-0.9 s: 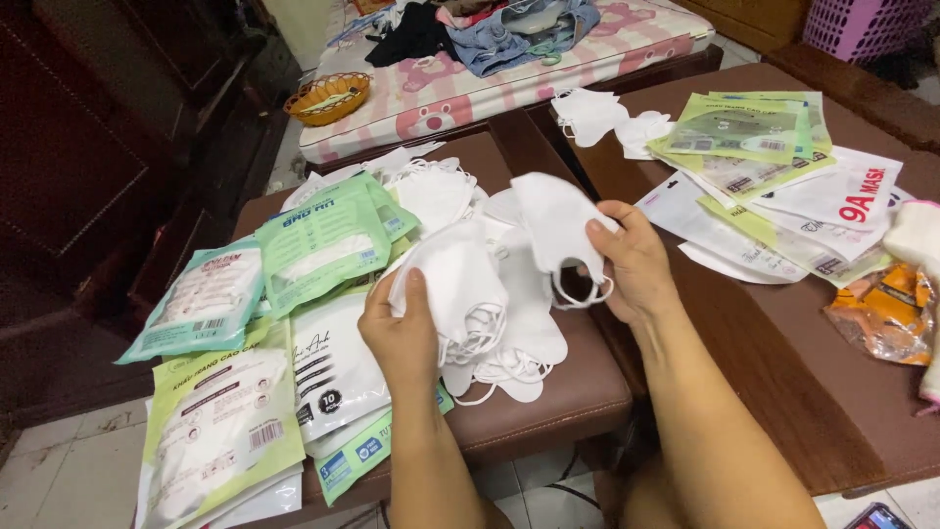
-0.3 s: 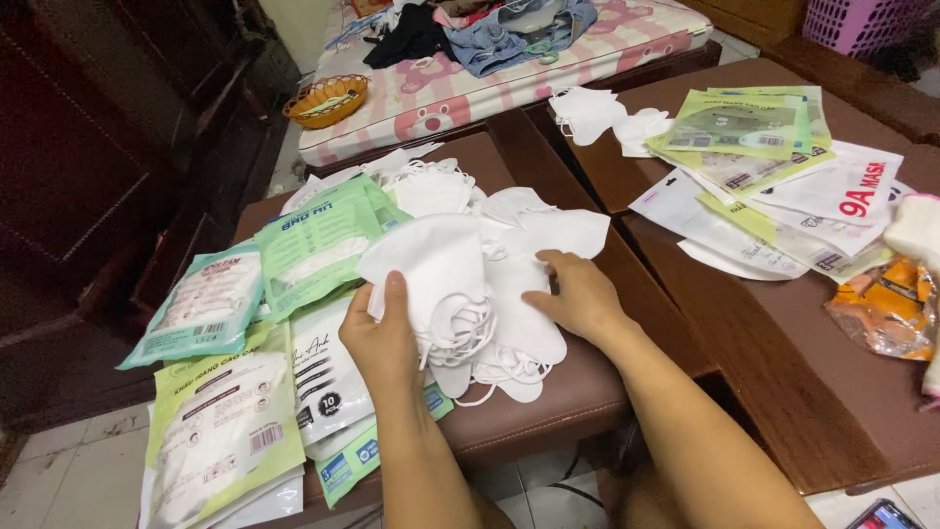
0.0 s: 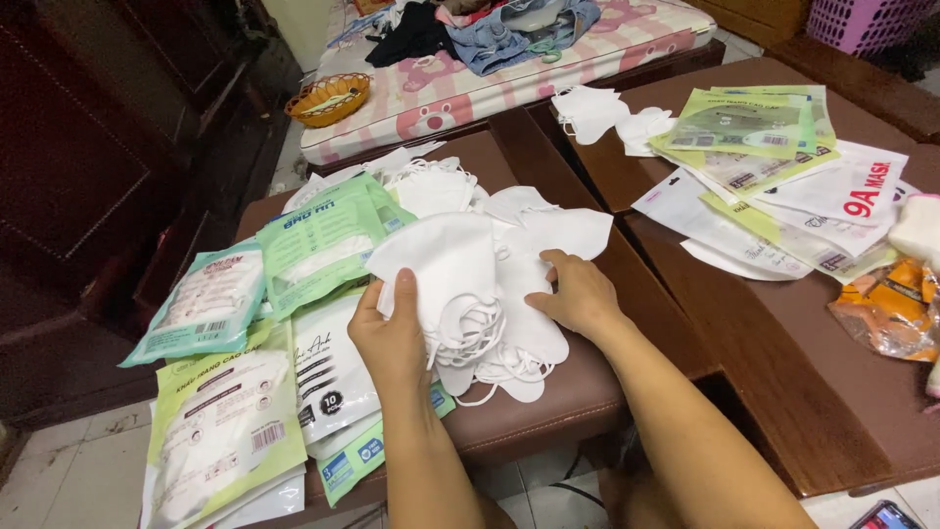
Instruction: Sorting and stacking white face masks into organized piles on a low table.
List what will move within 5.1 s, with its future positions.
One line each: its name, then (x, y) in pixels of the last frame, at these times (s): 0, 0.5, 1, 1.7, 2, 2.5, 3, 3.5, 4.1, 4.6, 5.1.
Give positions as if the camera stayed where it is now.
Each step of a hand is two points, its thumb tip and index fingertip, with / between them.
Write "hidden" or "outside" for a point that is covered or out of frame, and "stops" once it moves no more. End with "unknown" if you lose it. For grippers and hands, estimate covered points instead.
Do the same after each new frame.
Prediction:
stack of white face masks: (444, 279) (444, 279) (465, 305) (429, 283) (426, 282) (448, 286) (452, 292) (454, 282) (472, 291) (454, 283) (478, 284)
white folded face mask: (524, 306) (532, 291) (512, 252) (425, 263) (422, 262) (448, 269) hidden hidden hidden hidden hidden
white folded face mask: hidden hidden hidden (521, 330) (524, 284) (553, 216) (451, 274) (457, 266) (475, 273) (453, 266) hidden
white folded face mask: hidden hidden hidden hidden hidden (552, 299) (552, 299) (552, 299) (562, 283) (584, 216) (496, 259)
left hand: (403, 269)/(402, 273) (404, 273)/(402, 271) (442, 275)/(448, 258) (380, 275)/(363, 266) (379, 272)/(364, 264) (405, 272)/(398, 263) (413, 265)/(397, 277) (424, 267)/(418, 260) (448, 276)/(440, 282) (424, 278)/(380, 241) (458, 273)/(448, 251)
right hand: (536, 300)/(549, 260) (551, 266)/(558, 258) (555, 232)/(558, 230) (506, 316)/(521, 287) (529, 272)/(535, 270) (594, 212)/(589, 205) (529, 269)/(541, 242) (536, 268)/(545, 231) (544, 280)/(543, 260) (570, 223)/(595, 173) (521, 255)/(525, 217)

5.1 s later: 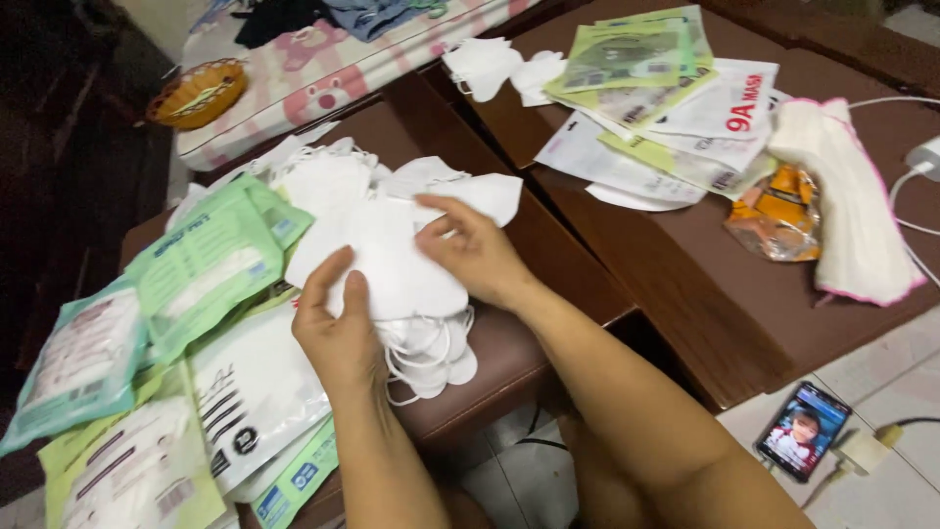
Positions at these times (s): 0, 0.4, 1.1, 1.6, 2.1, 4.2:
stack of white face masks: (382, 282) (292, 293) (304, 288) (299, 286) (352, 282) (331, 285)
white folded face mask: (382, 257) (271, 274) (282, 271) (278, 272) hidden hidden
white folded face mask: hidden (416, 268) (420, 258) (422, 208) (345, 262) (328, 268)
left hand: (357, 275)/(341, 254) (255, 304)/(244, 289) (279, 298)/(271, 277) (277, 298)/(269, 278) (330, 280)/(309, 271) (282, 293)/(284, 267)
right hand: (426, 241)/(424, 200) (430, 267)/(442, 228) (437, 255)/(438, 224) (464, 192)/(463, 185) (419, 232)/(418, 223) (435, 290)/(433, 264)

